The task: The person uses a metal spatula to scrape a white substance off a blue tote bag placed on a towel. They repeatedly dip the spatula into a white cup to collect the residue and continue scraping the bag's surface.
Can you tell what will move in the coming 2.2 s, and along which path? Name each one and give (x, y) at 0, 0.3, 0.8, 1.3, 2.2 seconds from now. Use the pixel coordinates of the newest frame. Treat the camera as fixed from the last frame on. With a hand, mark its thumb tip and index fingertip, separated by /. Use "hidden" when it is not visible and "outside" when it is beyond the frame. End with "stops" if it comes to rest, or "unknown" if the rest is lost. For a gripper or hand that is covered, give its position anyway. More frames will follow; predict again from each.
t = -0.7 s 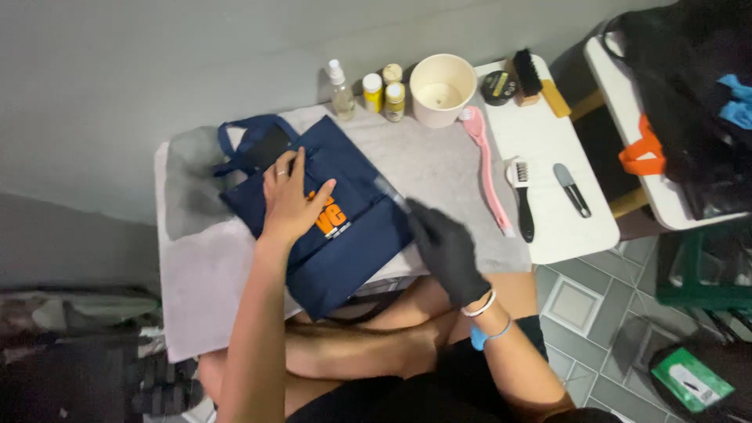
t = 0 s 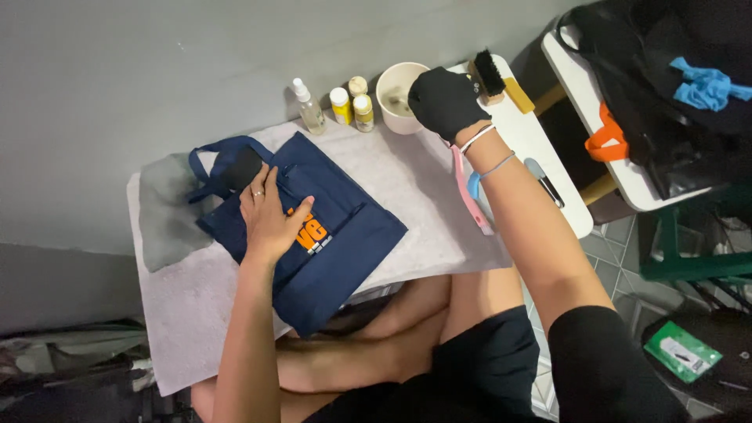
small metal spatula: (380, 225) (383, 231) (387, 241) (378, 240) (375, 232)
left hand: (309, 200)/(276, 169) (308, 204)/(290, 170) (350, 230)/(316, 197) (335, 230)/(316, 198) (325, 237)/(320, 208)
right hand: (418, 92)/(420, 98) (421, 150)/(422, 147) (402, 252)/(396, 240) (389, 253)/(387, 246) (387, 249)/(384, 238)

